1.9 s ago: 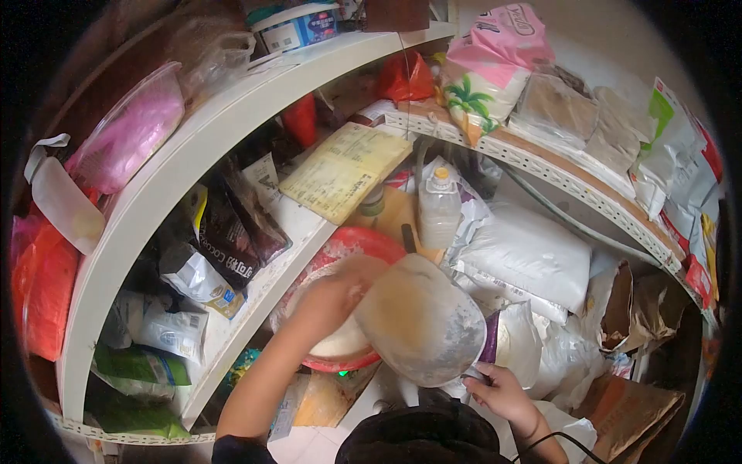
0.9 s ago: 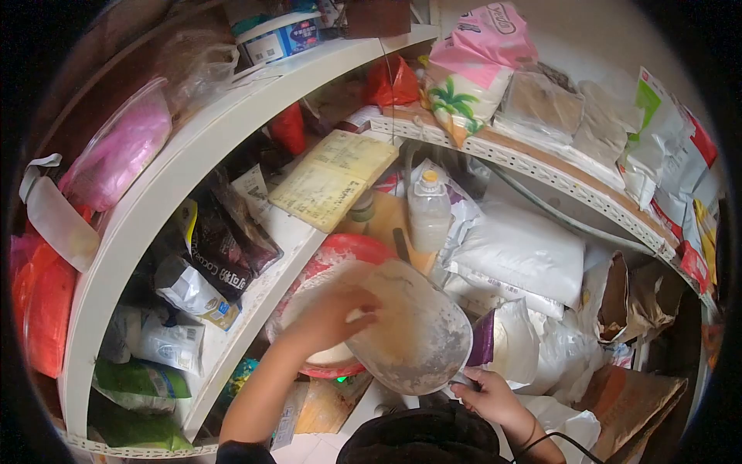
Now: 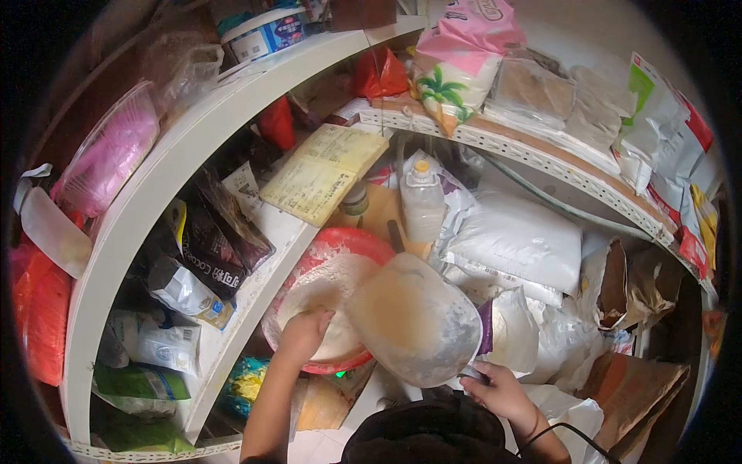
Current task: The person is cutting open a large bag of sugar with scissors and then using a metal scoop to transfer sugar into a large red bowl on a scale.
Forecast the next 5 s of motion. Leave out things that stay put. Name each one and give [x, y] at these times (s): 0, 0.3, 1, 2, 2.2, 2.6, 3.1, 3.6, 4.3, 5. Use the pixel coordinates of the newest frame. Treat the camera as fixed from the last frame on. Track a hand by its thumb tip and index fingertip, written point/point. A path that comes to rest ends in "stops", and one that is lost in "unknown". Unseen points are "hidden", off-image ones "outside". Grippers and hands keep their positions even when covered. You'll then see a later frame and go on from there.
metal scoop: [415, 321] [408, 325] [412, 324] [408, 327] [404, 328] [405, 332] [400, 336] [415, 326] [408, 325] [413, 318]
left hand: [330, 317]/[327, 317] [361, 313]/[361, 312] [350, 323]/[353, 302] [317, 324]/[322, 317] [311, 316]/[314, 308] [377, 341]/[386, 323] [384, 354]/[390, 345] [310, 327]/[310, 317] [376, 343]/[380, 330] [323, 319]/[326, 310]
right hand: [464, 382]/[464, 379] [454, 386]/[454, 373] [456, 386]/[455, 378] [457, 389]/[458, 377] [454, 389]/[455, 378] [452, 391]/[452, 379] [447, 394]/[448, 381] [459, 387]/[460, 375] [453, 386]/[453, 369] [458, 381]/[460, 364]

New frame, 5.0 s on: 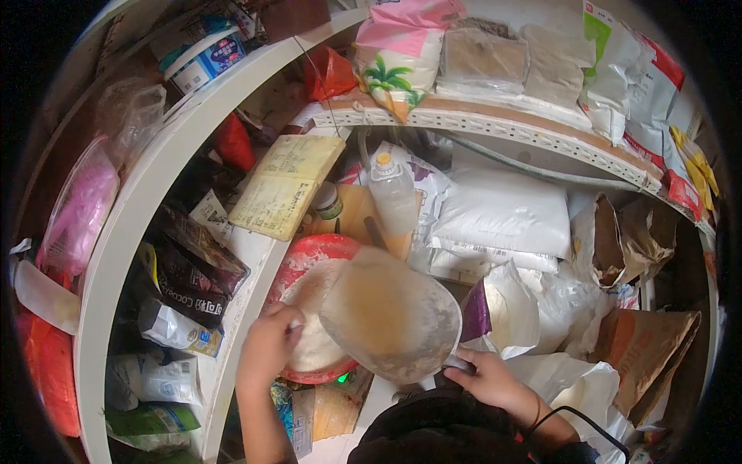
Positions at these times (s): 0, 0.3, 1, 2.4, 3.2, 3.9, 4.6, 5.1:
metal scoop: [391, 317] [398, 316] [392, 317] [386, 326] [418, 303] [423, 294] stops
left hand: [299, 332]/[301, 323] [278, 329]/[279, 321] [276, 329]/[277, 320] [358, 322]/[363, 310] [297, 335]/[297, 331] [300, 336]/[294, 336] [295, 338]/[303, 330] [297, 340]/[298, 331]
right hand: [447, 374]/[449, 355] [451, 373]/[453, 354] [448, 376]/[450, 358] [438, 382]/[437, 363] [465, 365]/[467, 349] [471, 360]/[474, 345] stops

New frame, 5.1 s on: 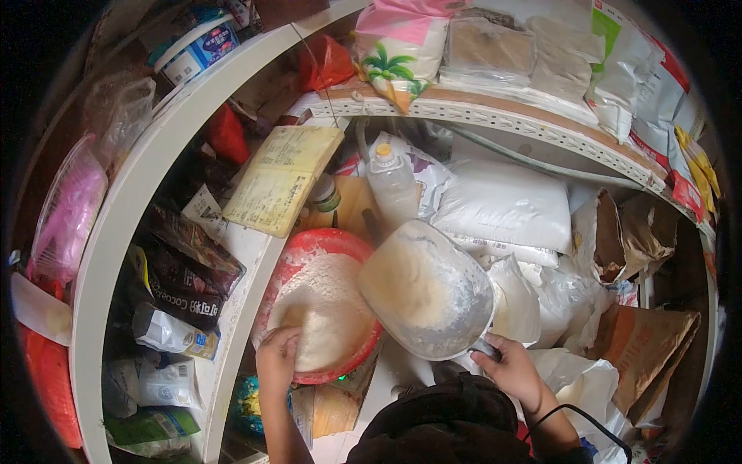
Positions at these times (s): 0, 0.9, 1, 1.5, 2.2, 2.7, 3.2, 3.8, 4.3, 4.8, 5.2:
metal scoop: [425, 290] [399, 312] [402, 313] [424, 305] [433, 296] [432, 297] [432, 299] [414, 318] [481, 318] [614, 382] [597, 416]
left hand: [296, 341]/[297, 332] [405, 335]/[410, 320] [403, 332]/[407, 322] [294, 319]/[291, 317] [289, 317]/[281, 327] [290, 326]/[287, 321] [302, 346]/[302, 320] [356, 342]/[351, 316] [394, 348]/[396, 339] [430, 336]/[435, 328] [428, 337]/[437, 328]
right hand: [474, 359]/[476, 342] [452, 375]/[453, 356] [454, 375]/[454, 355] [473, 367]/[474, 350] [481, 364]/[484, 351] [479, 365]/[481, 351] [479, 366]/[480, 352] [465, 379]/[464, 360] [510, 384]/[511, 369] [593, 436]/[591, 442] [595, 444]/[597, 446]

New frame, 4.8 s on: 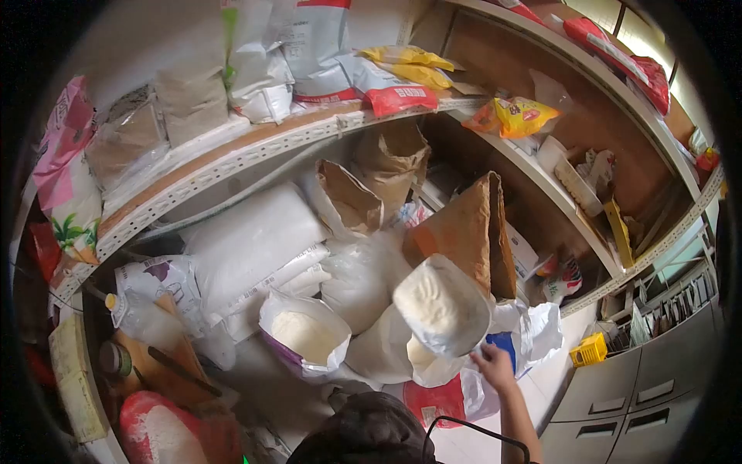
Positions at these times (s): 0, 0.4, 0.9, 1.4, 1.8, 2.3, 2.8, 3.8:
metal scoop: [442, 306] [463, 334] [441, 341] [427, 344] [425, 346] [423, 347] [424, 345] [428, 342]
left hand: [232, 431]/[228, 422] [233, 432]/[231, 421] [237, 438]/[233, 427] [238, 442]/[233, 433] [243, 446]/[238, 438] [245, 450]/[239, 440] [242, 449]/[237, 442] outside/[224, 463]
right hand: [472, 355]/[477, 359] [488, 350]/[493, 347] [459, 351]/[464, 347] [444, 353]/[453, 349] [440, 356]/[446, 350] [440, 357]/[444, 352] unknown

